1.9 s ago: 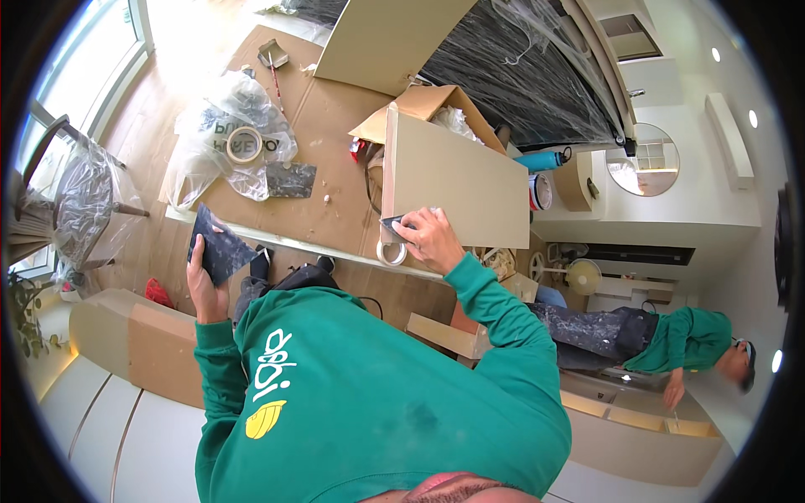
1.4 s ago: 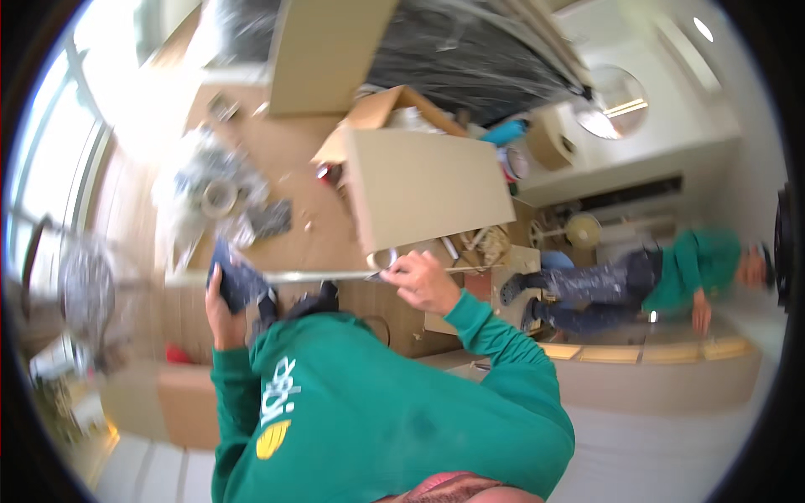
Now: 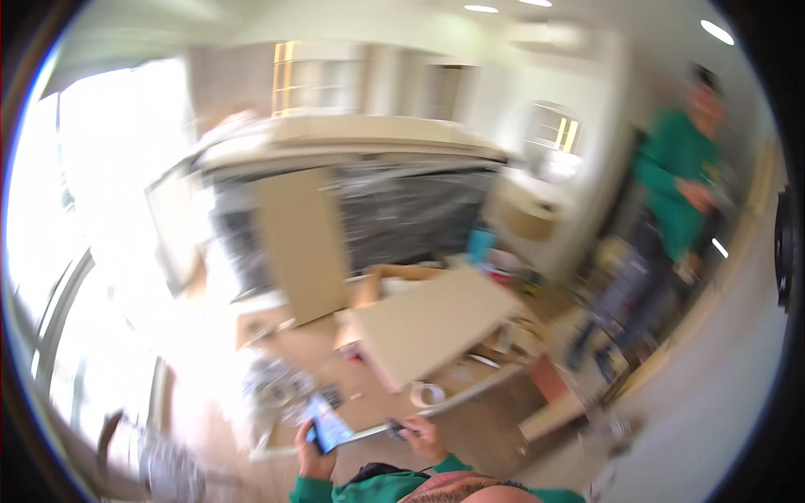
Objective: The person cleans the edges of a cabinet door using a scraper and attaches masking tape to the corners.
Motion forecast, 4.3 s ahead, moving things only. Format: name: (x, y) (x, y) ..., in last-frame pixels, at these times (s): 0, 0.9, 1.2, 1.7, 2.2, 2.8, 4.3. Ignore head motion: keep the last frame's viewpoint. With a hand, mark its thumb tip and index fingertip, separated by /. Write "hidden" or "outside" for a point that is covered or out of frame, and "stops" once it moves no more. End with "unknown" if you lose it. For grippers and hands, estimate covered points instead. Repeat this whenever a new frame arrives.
wide blue steel scraper: (327, 425) hidden hidden hidden hidden (222, 469) (290, 473)
small dark steel scraper: (396, 429) (305, 434) (292, 429) (266, 429) (242, 432) (269, 431) (368, 312)
right hand: (403, 432)/(397, 419) (307, 426)/(297, 423) (296, 421)/(284, 417) (272, 427)/(270, 420) (258, 433)/(253, 429) (294, 442)/(262, 424) (380, 309)/(366, 310)

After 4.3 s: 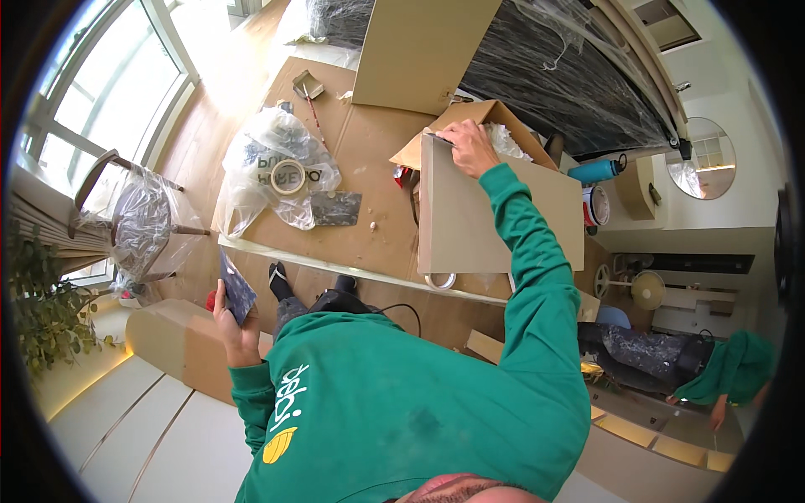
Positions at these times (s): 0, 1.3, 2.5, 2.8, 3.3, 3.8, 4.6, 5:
wide blue steel scraper: (235, 289) (210, 273) (314, 293) (280, 267) (244, 200) (201, 157) (197, 163) (195, 163)
small dark steel scraper: (440, 137) (435, 159) (342, 296) (398, 309) (421, 309) (425, 309) (430, 302) (430, 303)
left hand: (220, 285)/(226, 279) (194, 267)/(202, 261) (309, 264)/(323, 272) (269, 241)/(285, 243) (235, 179)/(248, 181) (192, 142)/(202, 145) (188, 148)/(197, 151) (186, 147)/(195, 150)
right hand: (457, 145)/(440, 133) (451, 164)/(436, 155) (344, 326)/(334, 296) (394, 319)/(398, 302) (410, 324)/(419, 321) (417, 325)/(421, 329) (421, 315)/(425, 322) (422, 314)/(426, 320)

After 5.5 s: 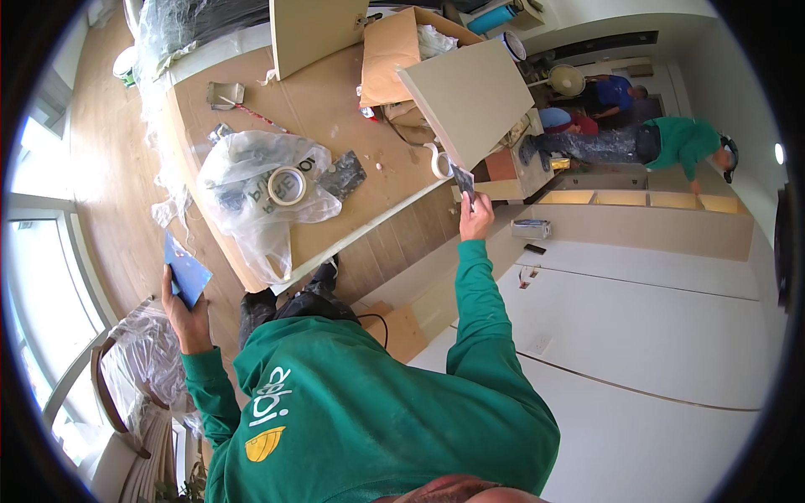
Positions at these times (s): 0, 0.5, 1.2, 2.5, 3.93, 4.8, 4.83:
wide blue steel scraper: (186, 270) (178, 279) (164, 298) (453, 247) (538, 191) (545, 199) (543, 199)
small dark steel scraper: (463, 181) (452, 150) (427, 98) (485, 245) (551, 201) (532, 156) (528, 158)
left hand: (164, 271)/(172, 261) (160, 280)/(166, 271) (152, 301)/(158, 292) (411, 217)/(424, 207) (526, 177)/(526, 185) (515, 185)/(519, 180) (512, 186)/(516, 180)
right hand: (466, 194)/(469, 195) (456, 165)/(459, 164) (427, 111)/(432, 114) (473, 270)/(470, 259) (533, 223)/(545, 208) (545, 160)/(531, 142) (542, 161)/(526, 143)

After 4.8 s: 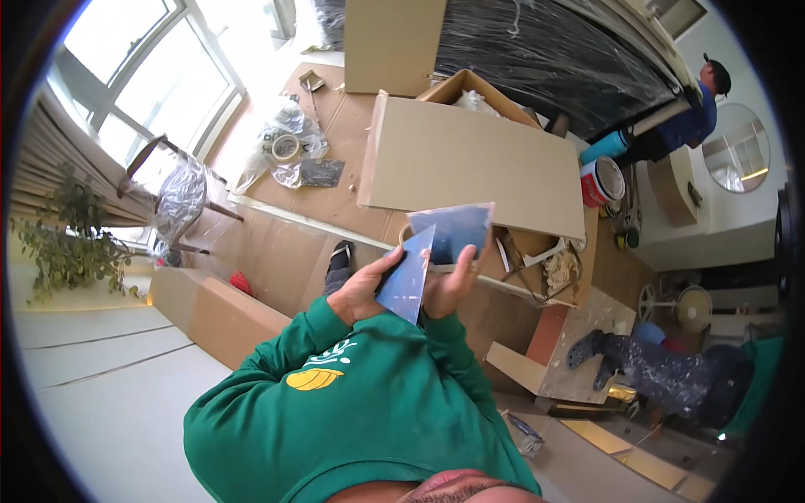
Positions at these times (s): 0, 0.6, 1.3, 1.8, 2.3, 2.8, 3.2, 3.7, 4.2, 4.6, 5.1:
wide blue steel scraper: (409, 275) (228, 162) (225, 145) (243, 156) (303, 181) (310, 182) stops
small dark steel scraper: (454, 233) (251, 139) (247, 128) (263, 136) (322, 176) stops
strip of used masking tape: (372, 147) (404, 164) (392, 147) (385, 144) (373, 163) (365, 186) (363, 220) (422, 280) (470, 313) (459, 290) (563, 279)
left hand: (395, 242)/(419, 250) (231, 170)/(242, 163) (228, 157)/(238, 150) (241, 163)/(252, 158) (302, 177)/(307, 184) (302, 185)/(294, 187) (335, 176)/(341, 182) (378, 198)/(381, 178) (459, 305)/(470, 287) (456, 269)/(466, 257) (403, 246)/(408, 249)
right hand: (478, 251)/(482, 227) (410, 104)/(416, 98) (405, 113)/(408, 112) (406, 154)/(405, 154) (397, 178)/(400, 177) (387, 204)/(398, 204) (376, 257)/(394, 250) (448, 302)/(464, 295) (482, 318)/(502, 312) (464, 294)/(463, 292) (558, 279)/(561, 280)

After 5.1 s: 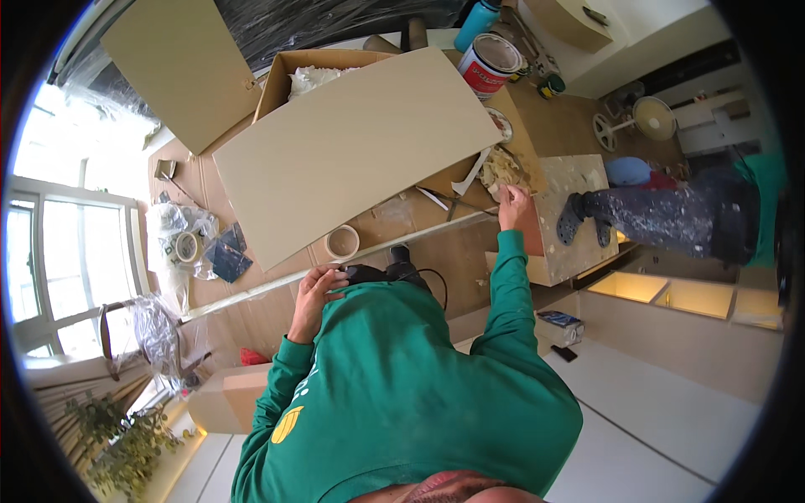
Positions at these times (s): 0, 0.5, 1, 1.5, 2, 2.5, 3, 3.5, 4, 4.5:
beige cabinet door: (357, 148) (357, 148) (358, 146) (337, 146) (327, 181) (325, 170) (329, 181) (330, 173) (305, 168) (305, 168)
masking tape roll: (342, 241) (342, 241) (342, 241) (342, 241) (342, 241) (342, 241) (342, 241) (342, 241) (342, 241) (338, 276)
strip of used masking tape: (508, 184) (493, 169) hidden hidden hidden hidden hidden hidden hidden hidden
left hand: (330, 271)/(338, 267) (330, 240)/(341, 234) (312, 243)/(314, 237) (304, 240)/(309, 226) (218, 211)/(233, 168) (230, 242)/(235, 213) (265, 311)/(272, 284) (268, 272)/(277, 266) (277, 273)/(286, 266) (222, 301)/(229, 293)
right hand: (502, 188)/(506, 185) (487, 174)/(491, 173) (496, 128)/(496, 124) (460, 70)/(454, 80) (492, 107)/(502, 97) (463, 131)/(459, 113) (465, 127)/(468, 106) (479, 126)/(477, 127) (363, 266)/(359, 253) (352, 283)/(350, 274)

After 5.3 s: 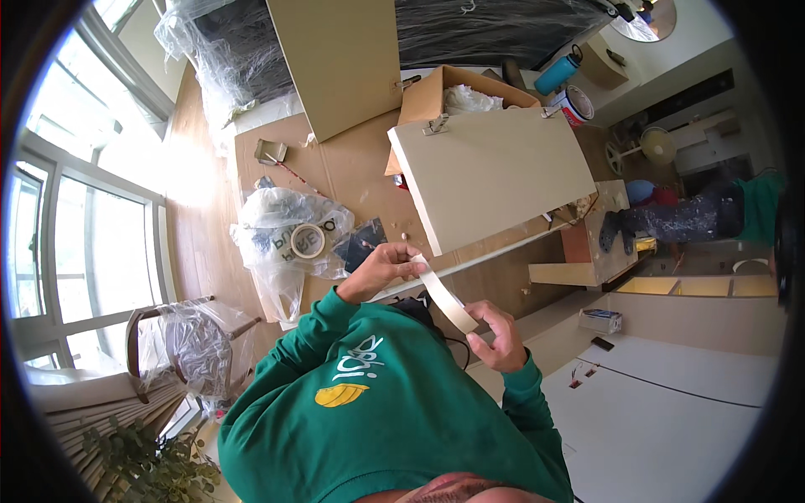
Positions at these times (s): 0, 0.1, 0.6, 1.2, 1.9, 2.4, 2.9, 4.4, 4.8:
masking tape roll: (458, 316) (453, 315) (466, 288) (458, 281) (456, 281) (454, 283) (465, 277) (456, 280) (460, 282)
left hand: (422, 266)/(427, 262) (416, 263)/(418, 258) (387, 135)/(387, 119) (397, 121)/(396, 98) stops
right hand: (471, 336)/(469, 317) (465, 334)/(463, 315) (465, 293)/(478, 264) (455, 286)/(454, 264) (453, 287)/(454, 265) (452, 288)/(451, 267) (462, 289)/(461, 265) stops

